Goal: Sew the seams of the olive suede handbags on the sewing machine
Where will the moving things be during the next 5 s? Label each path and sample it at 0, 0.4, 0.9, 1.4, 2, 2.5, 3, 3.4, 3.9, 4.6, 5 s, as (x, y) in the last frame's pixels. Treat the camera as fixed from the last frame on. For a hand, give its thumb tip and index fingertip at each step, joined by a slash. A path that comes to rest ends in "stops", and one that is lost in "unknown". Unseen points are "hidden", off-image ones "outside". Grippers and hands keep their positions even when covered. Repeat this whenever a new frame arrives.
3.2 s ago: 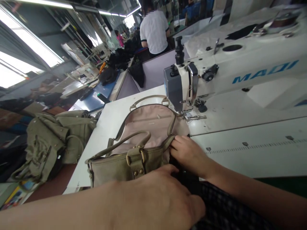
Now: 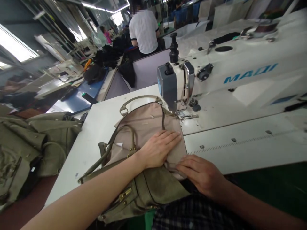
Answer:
olive suede handbag with beige lining: (139, 160) (139, 161) (140, 160) (140, 161) (144, 151) (140, 136) (142, 128) (145, 161) (140, 153) (144, 147) (145, 154)
left hand: (170, 153)/(182, 138) (170, 152)/(181, 140) (175, 152)/(182, 141) (174, 154)/(182, 142) (178, 147)/(180, 137) (171, 129)/(175, 128) (172, 145)/(154, 148) (178, 161)/(175, 151) (161, 137)/(169, 125) (161, 132)/(171, 121) (190, 190)/(189, 183)
right hand: (184, 170)/(174, 169) (185, 170)/(176, 168) (185, 169)/(175, 169) (195, 173)/(179, 174) (191, 158)/(180, 157) (182, 135)/(176, 137) (182, 129)/(171, 129) (191, 161)/(181, 161) (181, 163)/(173, 163) (187, 148)/(178, 150) (196, 165)/(183, 167)

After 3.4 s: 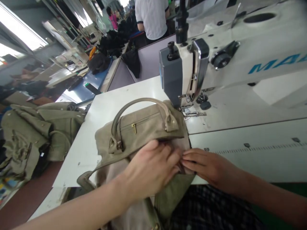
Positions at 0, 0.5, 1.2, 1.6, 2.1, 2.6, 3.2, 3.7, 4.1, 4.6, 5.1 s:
olive suede handbag with beige lining: (141, 160) (138, 151) (143, 145) (143, 152) (145, 154) (143, 156) (140, 150) (144, 149) (146, 151) (146, 141) (144, 124)
left hand: (177, 164)/(176, 152) (162, 135)/(171, 122) (163, 130)/(174, 118) (189, 198)/(188, 189) (191, 198)/(190, 176) outside/(185, 198) (166, 156)/(158, 156) (167, 146)/(170, 135) (190, 168)/(189, 146) (178, 183)/(184, 154) (173, 144)/(182, 137)
right hand: (192, 166)/(181, 163) (181, 167)/(172, 165) (190, 150)/(180, 151) (198, 171)/(183, 172) (204, 204)/(193, 207) (196, 196)/(184, 189) (194, 196)/(183, 191) (194, 191)/(187, 191) (208, 184)/(192, 184) (194, 155)/(188, 157) (193, 141)/(181, 138)

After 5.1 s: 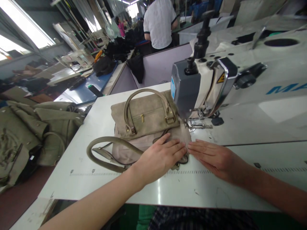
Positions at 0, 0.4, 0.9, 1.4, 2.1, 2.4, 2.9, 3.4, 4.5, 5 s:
olive suede handbag with beige lining: (148, 133) (146, 121) (144, 111) (136, 127) (116, 168) (115, 175) (109, 187) (113, 177) (117, 179) (117, 179)
left hand: (178, 158)/(187, 150) (174, 141)/(185, 136) (173, 130)/(181, 122) (122, 178)/(125, 176) (132, 134)/(132, 124) (127, 129)/(124, 108) (117, 131)/(111, 134) (151, 136)/(166, 131) (165, 140)/(160, 135) (164, 139)/(159, 135)
right hand: (200, 156)/(187, 152) (198, 146)/(185, 137) (199, 146)/(188, 137) (169, 162)/(160, 145) (171, 162)/(167, 150) (145, 142)/(148, 128) (153, 141)/(156, 143) (170, 171)/(153, 164) (163, 206)/(152, 213) (167, 214)/(147, 209)

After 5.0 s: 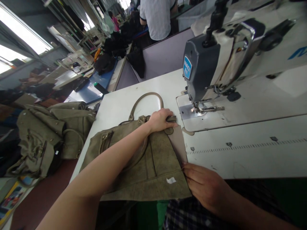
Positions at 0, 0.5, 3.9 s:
olive suede handbag with beige lining: (138, 161) (138, 161) (162, 146)
left hand: (176, 125)/(171, 122) (177, 125)/(171, 122) (186, 169)/(189, 154)
right hand: (190, 184)/(171, 181) (188, 187)/(173, 180) (216, 189)/(198, 184)

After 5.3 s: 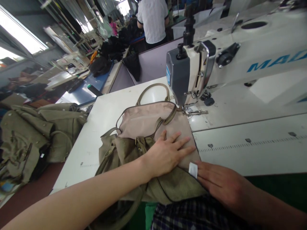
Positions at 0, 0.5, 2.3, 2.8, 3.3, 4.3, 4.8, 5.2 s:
olive suede handbag with beige lining: (148, 155) (151, 141) (156, 154) (148, 151) (147, 150) (148, 146) (145, 134) (147, 138)
left hand: (182, 159)/(195, 147) (190, 155)/(189, 140) (186, 156)/(193, 148) (164, 138)/(177, 126) unknown
right hand: (205, 187)/(188, 180) (201, 165)/(188, 164) (197, 146)/(184, 142) (198, 139)/(188, 139) (195, 139)/(187, 141) (199, 142)/(188, 142) (193, 129)/(183, 127) (193, 147)/(180, 145)

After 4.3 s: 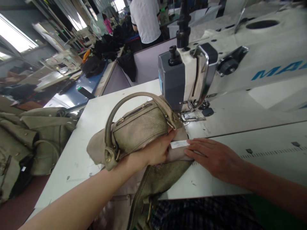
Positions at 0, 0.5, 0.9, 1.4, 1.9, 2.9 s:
olive suede handbag with beige lining: (141, 160) (139, 144) (140, 152) (144, 150) (143, 149) (143, 130)
left hand: (167, 150)/(181, 129) (162, 134)/(173, 118) (190, 193)/(177, 174) (162, 180)/(177, 166) (157, 173)/(178, 157) (171, 147)/(181, 143)
right hand: (197, 155)/(186, 154) (191, 139)/(180, 136) (191, 161)/(177, 159) (203, 179)/(190, 180) (203, 181)/(186, 177) (193, 147)/(183, 144)

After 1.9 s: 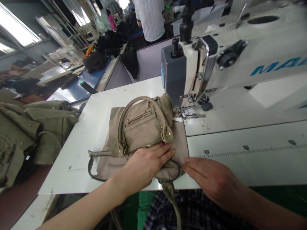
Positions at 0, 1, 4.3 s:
olive suede handbag with beige lining: (143, 142) (144, 124) (134, 137)
left hand: (156, 165)/(176, 151) (170, 141)/(180, 138) (114, 206)/(114, 151)
right hand: (200, 173)/(183, 170) (192, 142)/(182, 139) (187, 173)/(173, 159)

